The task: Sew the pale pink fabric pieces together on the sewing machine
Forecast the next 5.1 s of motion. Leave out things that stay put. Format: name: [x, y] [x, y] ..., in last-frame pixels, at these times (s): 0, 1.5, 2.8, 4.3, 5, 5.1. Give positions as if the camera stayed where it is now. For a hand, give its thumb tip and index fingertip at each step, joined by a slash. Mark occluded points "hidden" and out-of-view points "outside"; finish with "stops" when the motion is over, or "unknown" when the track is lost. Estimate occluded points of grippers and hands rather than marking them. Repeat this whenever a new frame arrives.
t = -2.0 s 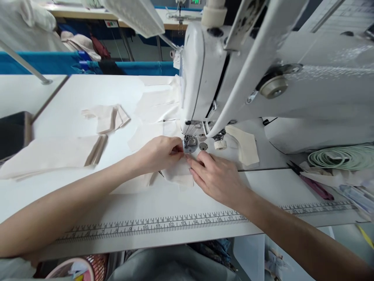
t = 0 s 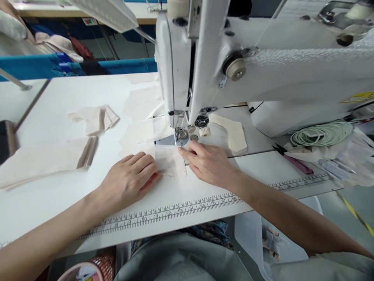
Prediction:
sheer cream fabric piece: [233, 133] [243, 135] [167, 199] [171, 160] stops
left hand: [158, 170]/[154, 174] [240, 155]/[244, 148] [177, 188]/[168, 195] [175, 144]/[173, 149] stops
right hand: [193, 157]/[179, 150] [266, 133]/[259, 133] [203, 219]/[191, 233] [186, 172]/[180, 175] stops

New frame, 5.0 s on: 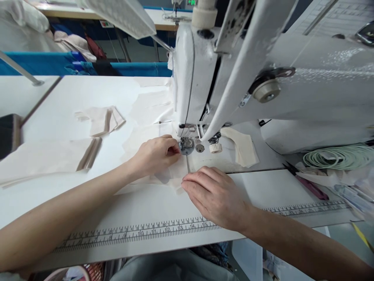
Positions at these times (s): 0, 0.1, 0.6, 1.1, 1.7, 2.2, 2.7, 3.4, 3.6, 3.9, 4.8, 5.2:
large pale pink fabric panel: [158, 172] [158, 172] [158, 172] [160, 172] [158, 172] [160, 167] [159, 163] stops
sheer cream fabric piece: [175, 170] [175, 170] [175, 171] [175, 171] [174, 172] [173, 168] [174, 162] stops
left hand: [180, 153]/[176, 157] [180, 153]/[176, 157] [179, 153]/[176, 156] [179, 155]/[176, 156] [180, 178]/[182, 168] [180, 177]/[180, 160] [179, 171]/[182, 156] [179, 171]/[181, 158] [179, 169]/[181, 157] [178, 168]/[181, 154] [180, 170]/[181, 156] [179, 178]/[182, 176]
right hand: [189, 186]/[184, 188] [189, 186]/[184, 188] [187, 188]/[185, 187] [188, 175]/[184, 164] [187, 176]/[185, 167] [185, 169]/[182, 156] [186, 163]/[182, 152] [185, 163]/[183, 151] [185, 162]/[183, 150] [194, 151]/[194, 148] [199, 150]/[202, 155] [193, 173]/[190, 171]

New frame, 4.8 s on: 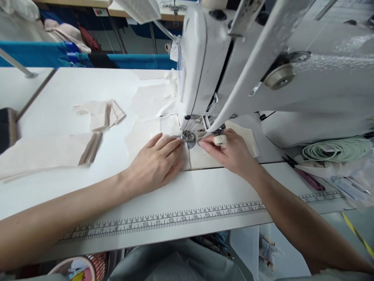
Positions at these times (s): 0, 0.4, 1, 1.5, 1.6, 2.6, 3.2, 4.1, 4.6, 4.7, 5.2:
left hand: [183, 163]/[183, 150] [183, 171]/[185, 169] [182, 168]/[185, 167] [181, 166]/[185, 167] [182, 165]/[185, 167] [182, 164]/[187, 165] [185, 164]/[186, 166] [186, 162]/[183, 164] [183, 167]/[186, 166] stops
right hand: [201, 143]/[204, 149] [196, 166]/[193, 164] [198, 168]/[196, 171] [200, 171]/[201, 175] [200, 174]/[199, 176] [199, 175]/[193, 175] [200, 178]/[195, 177] [199, 176]/[190, 170] [199, 176]/[191, 172] stops

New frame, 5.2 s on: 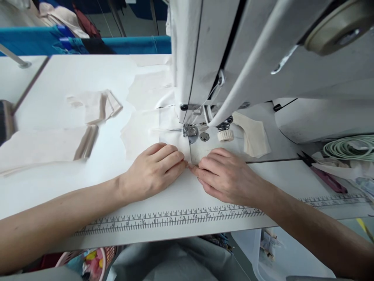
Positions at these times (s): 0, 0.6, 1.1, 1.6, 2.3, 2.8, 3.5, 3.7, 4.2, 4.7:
large pale pink fabric panel: [162, 149] [160, 150] [158, 151] [159, 150] [157, 147] [154, 133] [154, 128] stops
sheer cream fabric piece: [178, 149] [176, 149] [174, 149] [174, 148] [173, 145] [168, 128] [169, 126] stops
left hand: [181, 165]/[184, 164] [182, 167]/[186, 165] [181, 169]/[181, 169] [181, 171]/[181, 170] [180, 162]/[182, 161] [178, 149]/[182, 146] [180, 145]/[182, 145] [180, 145]/[183, 144] [180, 146]/[184, 144] [180, 150]/[184, 148]
right hand: [200, 175]/[193, 172] [202, 175]/[189, 169] [199, 178]/[188, 173] [199, 178]/[186, 172] [198, 170]/[185, 164] [195, 157]/[185, 150] [197, 156]/[187, 148] [198, 156]/[188, 148] [199, 157]/[192, 153] [201, 155]/[191, 147]

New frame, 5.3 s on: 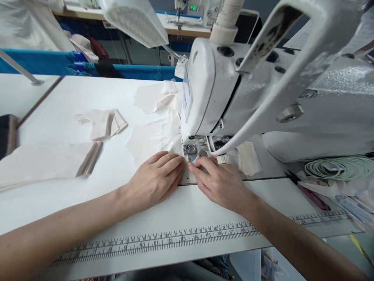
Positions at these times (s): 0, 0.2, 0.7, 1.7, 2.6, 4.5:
large pale pink fabric panel: [159, 146] [158, 145] [159, 143] [157, 129] [157, 133] [157, 133]
sheer cream fabric piece: [173, 145] [173, 145] [173, 142] [170, 126] [172, 133] [172, 133]
small pale pink fabric piece: [99, 123] [99, 123] [99, 123] [99, 123] [92, 124] hidden
large pale pink fabric panel: [49, 163] [49, 163] [49, 163] [49, 163] [49, 163] [40, 173]
left hand: [181, 173]/[187, 166] [179, 176]/[186, 165] [179, 169]/[186, 159] [172, 154]/[176, 141] [85, 130]/[87, 132] [51, 173]/[59, 177]
right hand: [198, 173]/[188, 165] [198, 172]/[188, 164] [196, 168]/[188, 157] [209, 160]/[208, 162] [209, 167]/[204, 165] unknown

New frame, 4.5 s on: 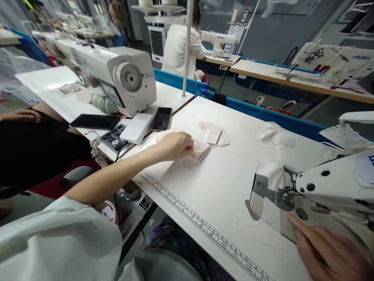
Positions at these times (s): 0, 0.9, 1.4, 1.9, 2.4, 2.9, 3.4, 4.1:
large pale pink fabric panel: [181, 146] [183, 147] [188, 189] [187, 188] [201, 197] [249, 226] [252, 214] [251, 213]
left hand: [189, 150]/[189, 154] [193, 148]/[191, 151] [212, 255]/[219, 216] [221, 202]/[221, 190] [227, 199]/[217, 199] [281, 226]/[270, 225] [280, 206]/[275, 208] [274, 204]/[269, 203]

